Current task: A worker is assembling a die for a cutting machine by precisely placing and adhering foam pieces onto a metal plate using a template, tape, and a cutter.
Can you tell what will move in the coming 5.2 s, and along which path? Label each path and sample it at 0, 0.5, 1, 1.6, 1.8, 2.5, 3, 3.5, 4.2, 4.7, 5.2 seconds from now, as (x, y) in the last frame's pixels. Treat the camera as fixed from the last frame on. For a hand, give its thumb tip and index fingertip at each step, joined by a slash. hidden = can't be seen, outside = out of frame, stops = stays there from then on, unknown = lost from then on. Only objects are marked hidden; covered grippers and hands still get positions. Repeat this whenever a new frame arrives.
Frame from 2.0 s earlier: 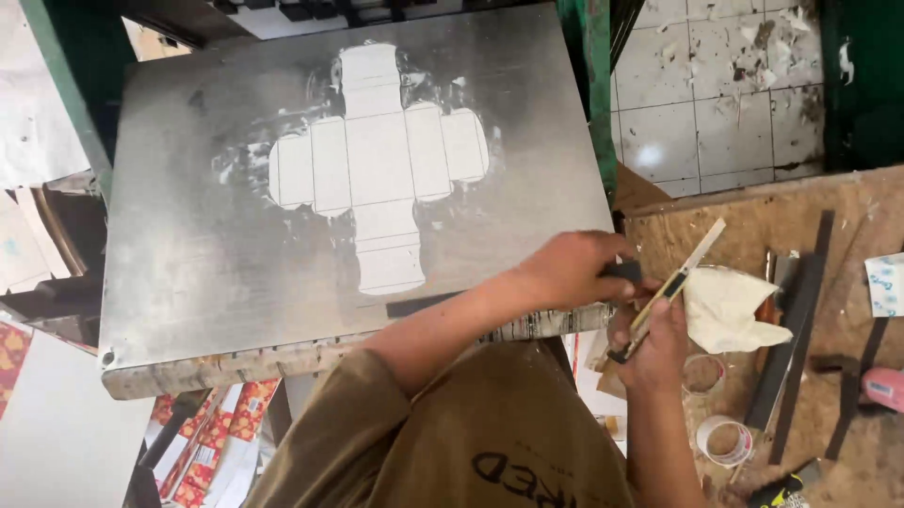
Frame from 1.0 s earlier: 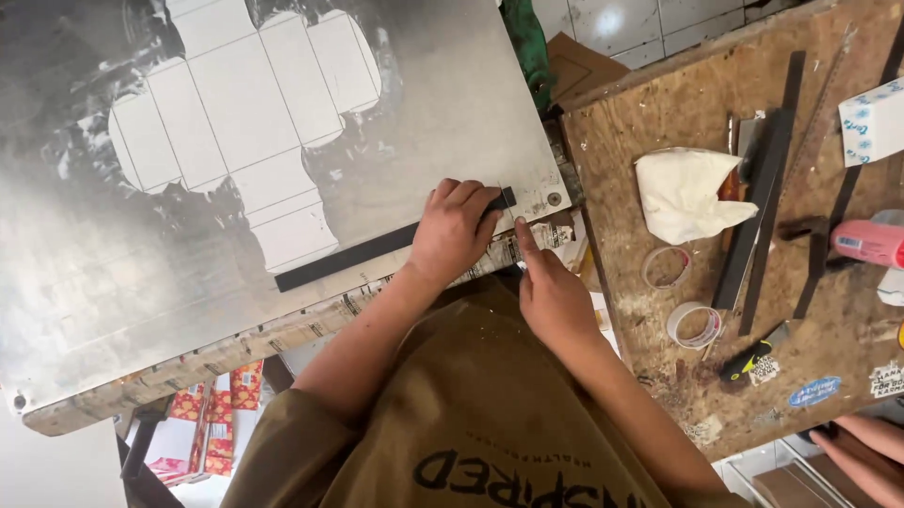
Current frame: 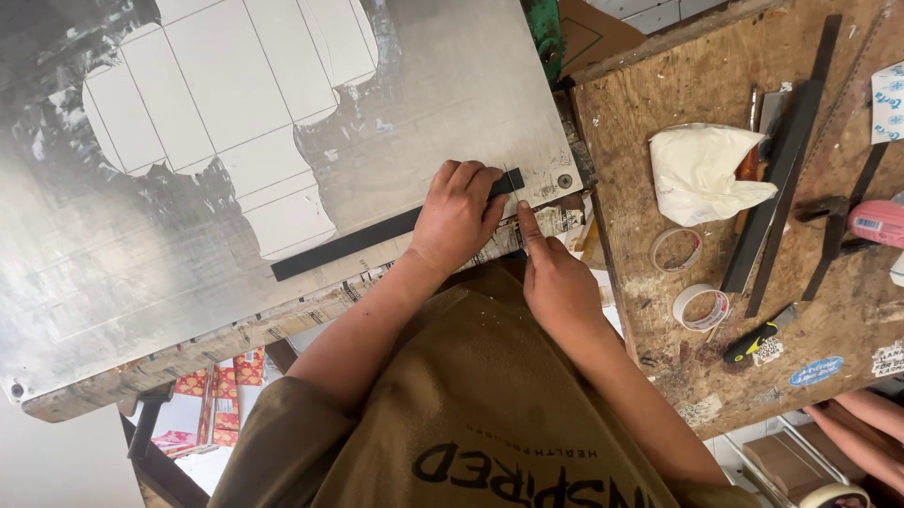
yellow utility knife: (520, 209) (512, 196) (519, 216) (529, 243) (534, 228) (510, 212) (505, 208) (499, 195) (513, 232) (502, 216) (497, 216)
left hand: (502, 198)/(497, 175) (501, 197)/(496, 176) (502, 197)/(496, 178) (500, 199)/(497, 180) (499, 199)/(497, 180) (496, 196)/(492, 181) (494, 197)/(491, 181) (492, 198)/(491, 182) (490, 195)/(489, 181) (483, 194)/(484, 179) (482, 194)/(481, 181)
right hand: (536, 259)/(523, 206) (531, 245)/(519, 195) (539, 269)/(526, 220) (550, 301)/(534, 249) (550, 281)/(536, 231) (527, 267)/(513, 213) (526, 264)/(511, 209) (518, 247)/(506, 201) (536, 291)/(521, 240) (520, 271)/(506, 215) (516, 270)/(502, 215)

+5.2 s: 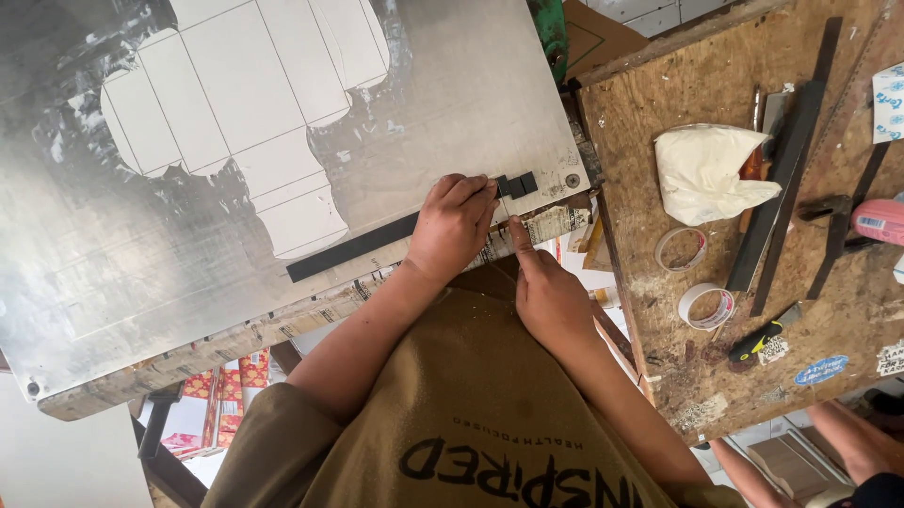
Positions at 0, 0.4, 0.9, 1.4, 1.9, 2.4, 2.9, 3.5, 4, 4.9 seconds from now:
yellow utility knife: (508, 219) (506, 215) (500, 204) (508, 227) (560, 209) (509, 168) (837, 164) (732, 97) (675, 75) (807, 21)
long black foam strip: (395, 230) (396, 230) (396, 231) (391, 230) (387, 231) (363, 238) (633, 29) (653, 87) (645, 99) (645, 99)
small black foam square: (528, 182) (528, 182) (528, 182) (528, 182) (528, 182) (653, 183) (807, 184) hidden hidden (405, 112)
small black foam square: (516, 186) (516, 186) (516, 186) (516, 186) (516, 186) (631, 191) (770, 196) hidden hidden hidden
left hand: (494, 197)/(493, 185) (494, 198)/(493, 188) (492, 198)/(493, 189) (493, 197)/(492, 189) (491, 205)/(490, 192) (480, 240)/(491, 226) (659, 163)/(665, 159) (691, 89)/(672, 101) (627, 99)/(627, 93) (406, 124)/(409, 89)
right hand: (527, 272)/(514, 218) (526, 269)/(512, 214) (521, 247)/(508, 203) (530, 279)/(515, 230) (547, 245)/(557, 206) (514, 194)/(517, 164) (824, 195)/(789, 165) (706, 120)/(710, 111) (660, 107)/(660, 94) (788, 36)/(790, 14)

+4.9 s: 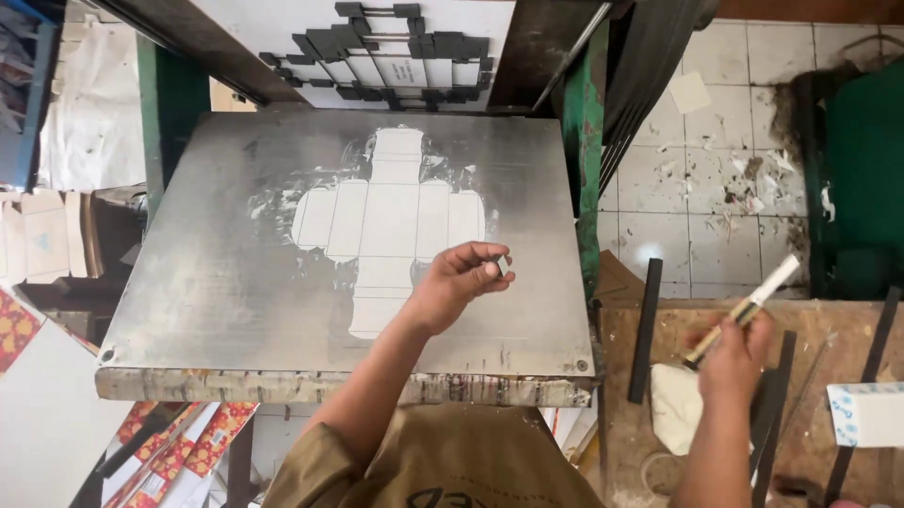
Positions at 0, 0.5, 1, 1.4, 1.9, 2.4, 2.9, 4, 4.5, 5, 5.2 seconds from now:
yellow utility knife: (743, 310) (477, 323) (400, 277) (397, 274) (395, 279) (422, 325) (438, 256) hidden (682, 430) (723, 358) (724, 358)
small black foam square: (499, 265) (414, 313) (386, 269) (382, 265) (380, 269) (381, 231) (397, 220) outside hidden hidden hidden
left hand: (495, 272)/(504, 256) (416, 320)/(427, 301) (375, 271)/(390, 254) (372, 264)/(387, 250) (376, 269)/(385, 255) (376, 234)/(388, 217) (387, 225)/(397, 209) outside outside (290, 63)/(289, 70) (328, 77)/(315, 66)
right hand: (732, 315)/(734, 304) (477, 310)/(467, 290) (398, 280)/(397, 299) (398, 274)/(403, 303) (393, 277)/(396, 305) (410, 262)/(401, 287) (412, 223)/(419, 219) unknown

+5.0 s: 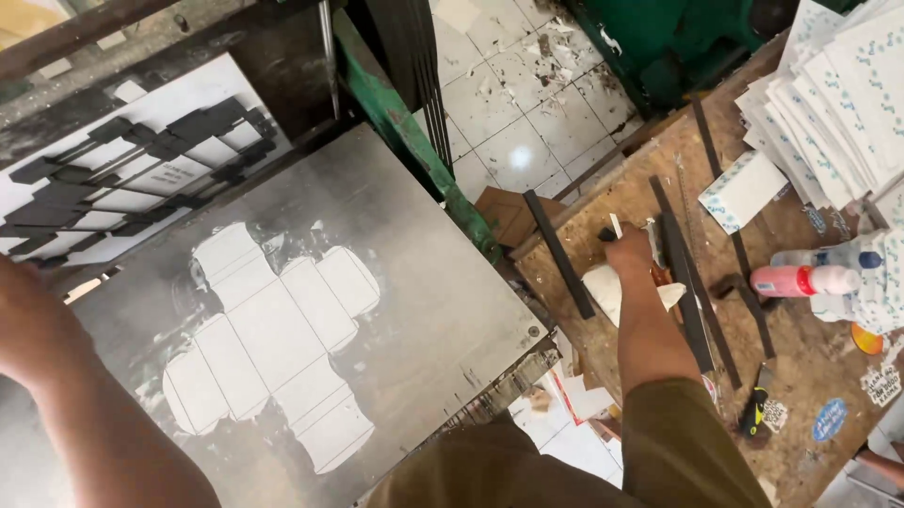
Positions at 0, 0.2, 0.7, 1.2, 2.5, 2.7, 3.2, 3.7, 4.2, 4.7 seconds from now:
yellow utility knife: (619, 233) (620, 232) (653, 266) (533, 309) (571, 222) (528, 245) (333, 348) (430, 410) (397, 410) (360, 338)
small black foam square: (607, 234) (607, 234) (640, 236) (518, 300) (379, 308) (368, 316) (322, 338) (316, 342) (298, 346) (307, 346)
left hand: (12, 273)/(18, 281) (68, 273)/(40, 272) (366, 299)/(365, 283) (520, 304)/(511, 290) (367, 314)/(375, 288) (355, 326)/(360, 301) (310, 349)/(310, 323) (308, 356)/(302, 330) (300, 357)/(292, 330) (314, 360)/(305, 338)
right hand: (609, 246)/(619, 231) (610, 246)/(621, 230) (629, 251)/(636, 242) (521, 318)/(515, 291) (564, 228)/(565, 238) (461, 281)/(449, 292) (332, 352)/(364, 373) (323, 356)/(343, 383) (338, 361)/(341, 366) (324, 347)/(321, 349)

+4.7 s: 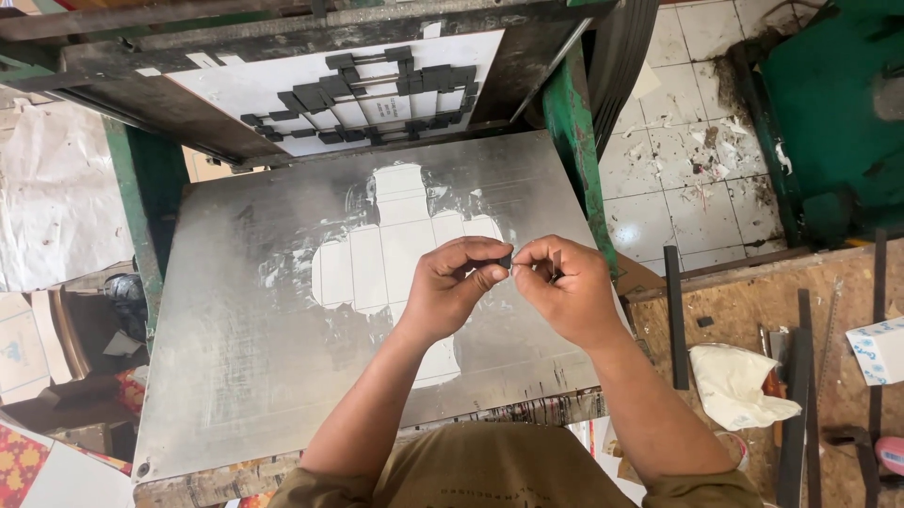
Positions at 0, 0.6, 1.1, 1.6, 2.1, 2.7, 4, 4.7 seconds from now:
yellow utility knife: (551, 271) (528, 316) (567, 386) (658, 355) (732, 329) (655, 318) (485, 271) (536, 348)
small black foam square: (504, 260) (461, 204) (366, 27) hidden hidden hidden hidden hidden
small black foam square: (705, 322) (705, 322) (705, 322) (705, 322) (705, 322) (660, 259) (475, 259) (484, 254)
white backing paper scrap: hidden (531, 260) (568, 388) (591, 382) (614, 375) stops
left hand: (505, 272)/(504, 252) (453, 210)/(452, 196) (375, 29)/(363, 26) (356, 17)/(349, 7) (379, 35)/(354, 18) (568, 259)/(572, 241) (474, 270)/(478, 245) (491, 266)/(486, 243)
right hand: (517, 266)/(517, 265) (537, 271)/(543, 274) (576, 390)/(582, 403) (712, 396)/(717, 395) (710, 327)/(723, 335) (669, 267)/(670, 252) (481, 267)/(492, 301) (507, 268)/(510, 312)

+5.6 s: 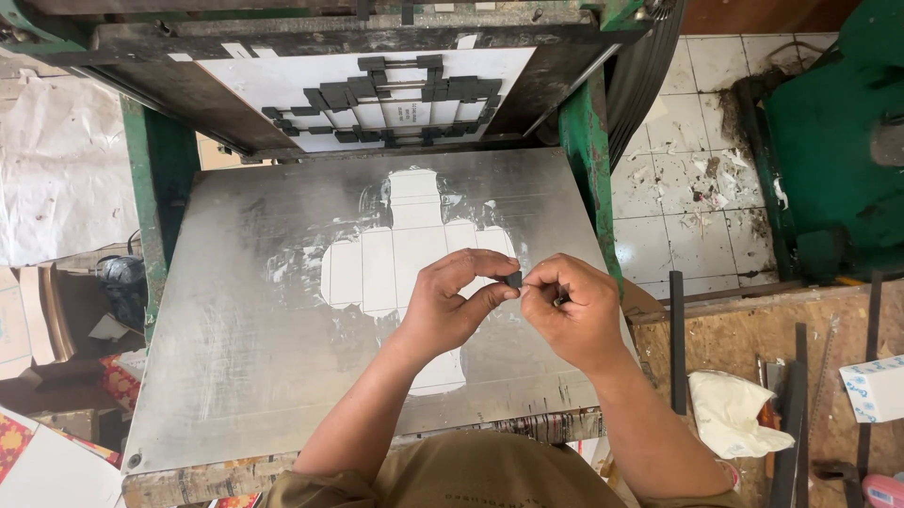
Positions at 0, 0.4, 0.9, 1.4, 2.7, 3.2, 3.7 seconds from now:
yellow utility knife: (561, 296) (537, 322) (612, 408) (621, 419) (637, 408) hidden hidden
small black foam square: (514, 279) (505, 223) (457, 20) (451, 21) (441, 17) (446, 15) (452, 13)
white backing paper scrap: hidden (562, 266) (635, 356) (645, 370) (658, 361) hidden hidden
left hand: (516, 288)/(513, 268) (509, 230)/(501, 213) (467, 21)/(453, 18) (460, 19)/(447, 17) (451, 15)/(436, 14) (453, 18)/(432, 8) (457, 25)/(433, 9)
right hand: (529, 281)/(529, 288) (568, 274)/(573, 276) (640, 365)/(644, 364) (656, 376)/(655, 377) (667, 368)/(672, 368) unknown

